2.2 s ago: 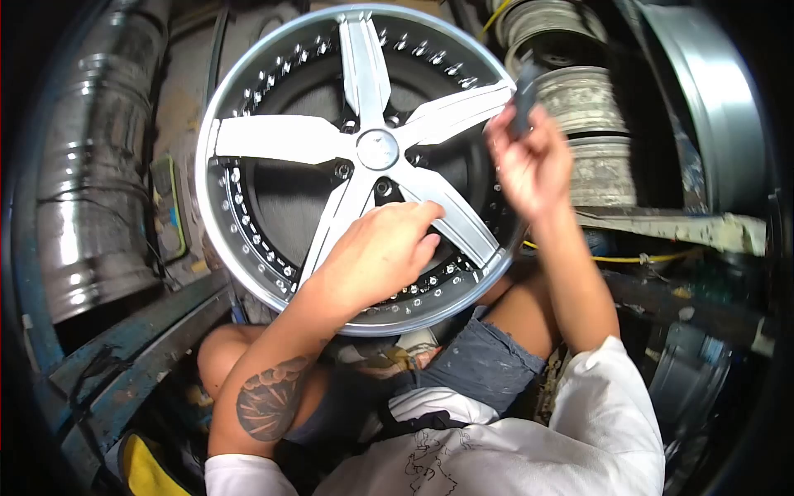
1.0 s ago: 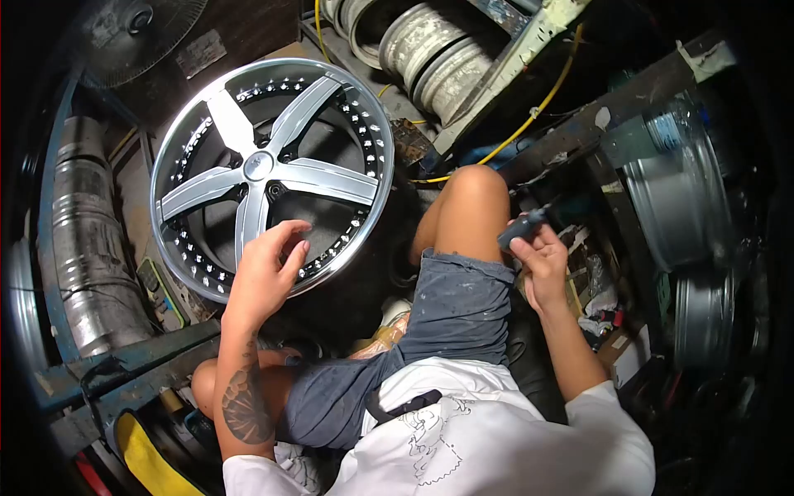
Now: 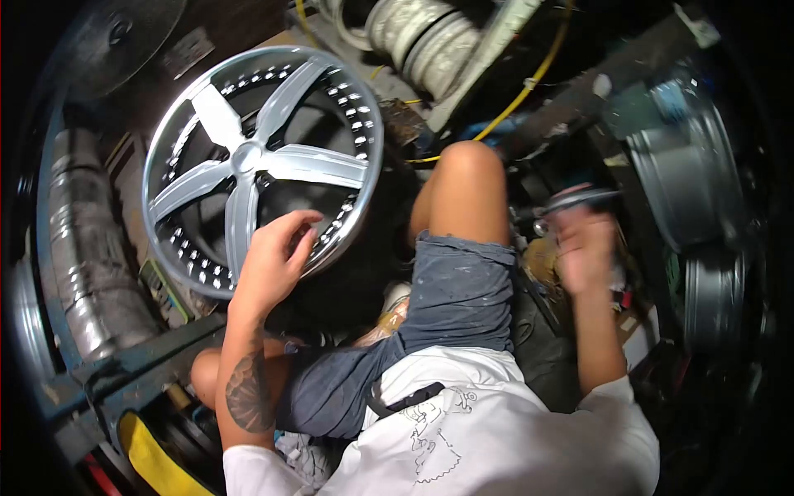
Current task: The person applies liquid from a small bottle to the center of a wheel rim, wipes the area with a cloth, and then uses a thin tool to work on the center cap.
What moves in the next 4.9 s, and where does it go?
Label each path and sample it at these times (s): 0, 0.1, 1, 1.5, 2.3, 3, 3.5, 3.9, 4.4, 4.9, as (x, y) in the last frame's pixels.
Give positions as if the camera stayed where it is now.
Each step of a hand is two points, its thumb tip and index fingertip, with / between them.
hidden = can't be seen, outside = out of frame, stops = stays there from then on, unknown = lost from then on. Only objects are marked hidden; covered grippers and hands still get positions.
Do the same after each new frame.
small black needle-tip bottle: (578, 201) (544, 232) (290, 64) (243, 90) (247, 88) (234, 113) (236, 117) (237, 119) (220, 126) (218, 139)
left hand: (313, 233)/(317, 219) (318, 235)/(323, 219) (310, 206)/(310, 197) (267, 189)/(269, 177) (225, 176)/(234, 165) (267, 183)/(273, 178) (284, 179)/(287, 180) (286, 184)/(285, 184) (289, 185)/(290, 187) (289, 194)/(290, 196)
right hand: (567, 219)/(571, 204) (531, 245)/(528, 228) (296, 63)/(295, 56) (241, 70)/(245, 87) (244, 84)/(247, 87) (227, 110)/(235, 112) (232, 118)/(238, 117) (233, 119)/(239, 119) (212, 122)/(214, 122) (207, 136)/(212, 137)

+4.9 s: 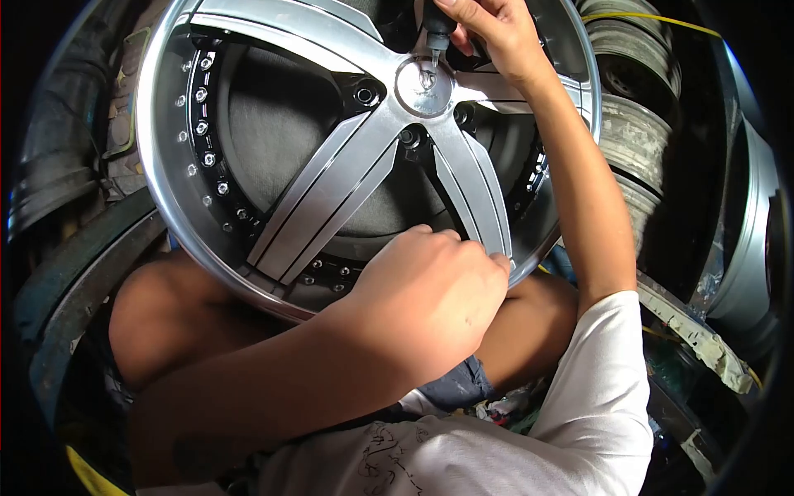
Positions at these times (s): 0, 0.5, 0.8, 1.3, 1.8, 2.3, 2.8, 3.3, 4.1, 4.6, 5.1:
small black needle-tip bottle: (438, 20) (432, 28) (429, 24) (428, 27) (427, 26) (424, 25) stops
left hand: (477, 294)/(468, 283) (469, 314)/(461, 301) unknown
right hand: outside/(431, 2) outside outside/(421, 5) (418, 0)/(418, 5) (415, 1)/(413, 4) (414, 1)/(414, 5) (413, 0)/(414, 7) (415, 1)/(409, 1) (414, 2)/(411, 8) (413, 1)/(409, 4) (411, 2)/(405, 0)

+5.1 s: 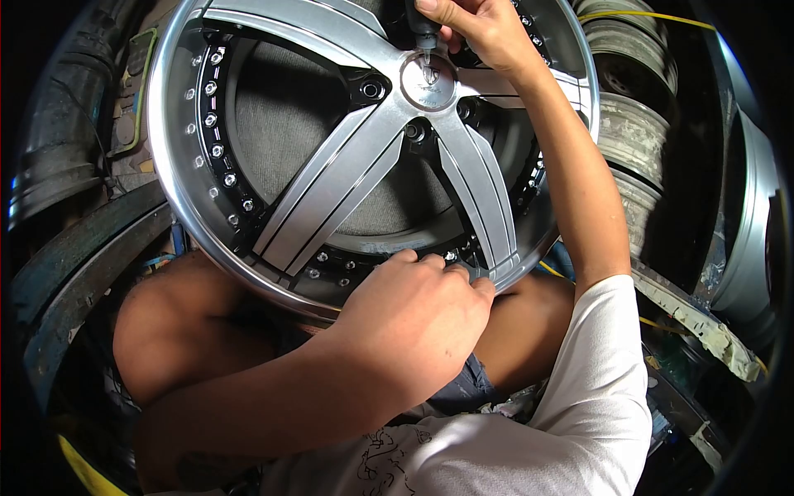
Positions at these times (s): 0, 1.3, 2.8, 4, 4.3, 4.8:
right hand: (415, 1)/outside (415, 0)/(409, 2) outside/(412, 0) outside stops

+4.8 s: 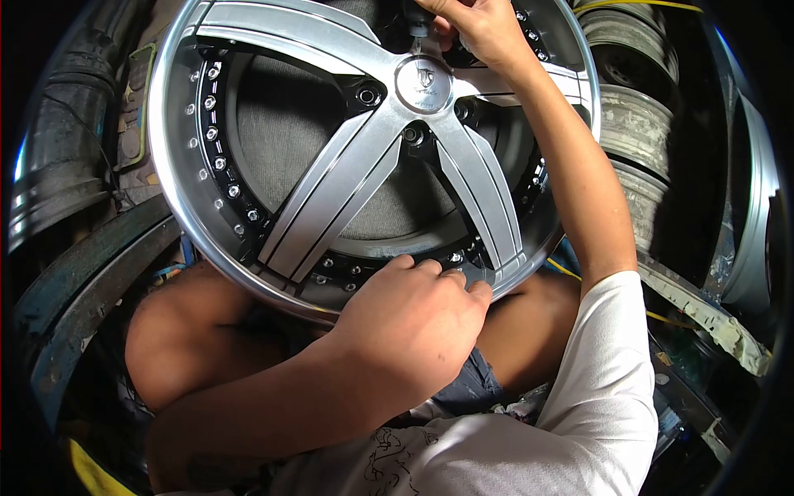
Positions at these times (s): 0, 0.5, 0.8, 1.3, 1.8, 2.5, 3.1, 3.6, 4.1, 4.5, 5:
small black needle-tip bottle: (418, 14) (422, 12) (423, 13) (425, 8) outside (516, 45) (494, 34) (489, 36) stops
left hand: (465, 325)/(454, 308) (465, 324)/(454, 307) (464, 325)/(454, 307) (464, 325)/(455, 307) (477, 321)/(467, 304) (489, 280)/(484, 260) (491, 255)/(482, 240) (491, 260)/(480, 246) unknown
right hand: outside outside outside outside outside (528, 37)/(517, 44) (500, 27)/(491, 29) (495, 28)/(488, 35) stops

